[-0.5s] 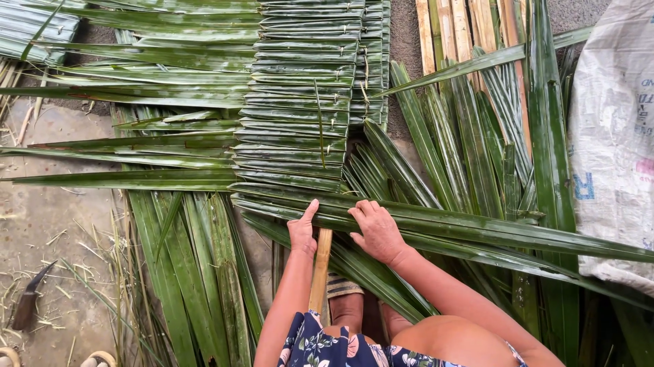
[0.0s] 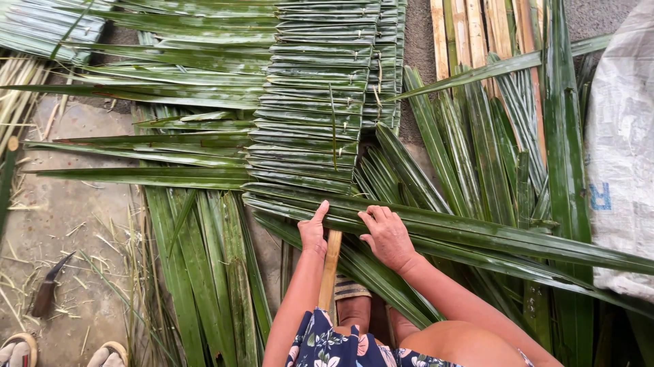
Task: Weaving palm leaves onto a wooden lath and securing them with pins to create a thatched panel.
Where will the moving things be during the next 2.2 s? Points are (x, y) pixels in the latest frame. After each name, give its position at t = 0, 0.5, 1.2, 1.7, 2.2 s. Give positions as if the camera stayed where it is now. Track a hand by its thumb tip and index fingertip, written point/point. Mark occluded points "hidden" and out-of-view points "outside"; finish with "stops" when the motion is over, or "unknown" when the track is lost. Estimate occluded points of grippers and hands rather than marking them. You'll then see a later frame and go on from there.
right hand: (363, 240)/(360, 214) (359, 240)/(359, 216) (360, 240)/(360, 216) (357, 224)/(369, 210) (357, 218)/(368, 210)

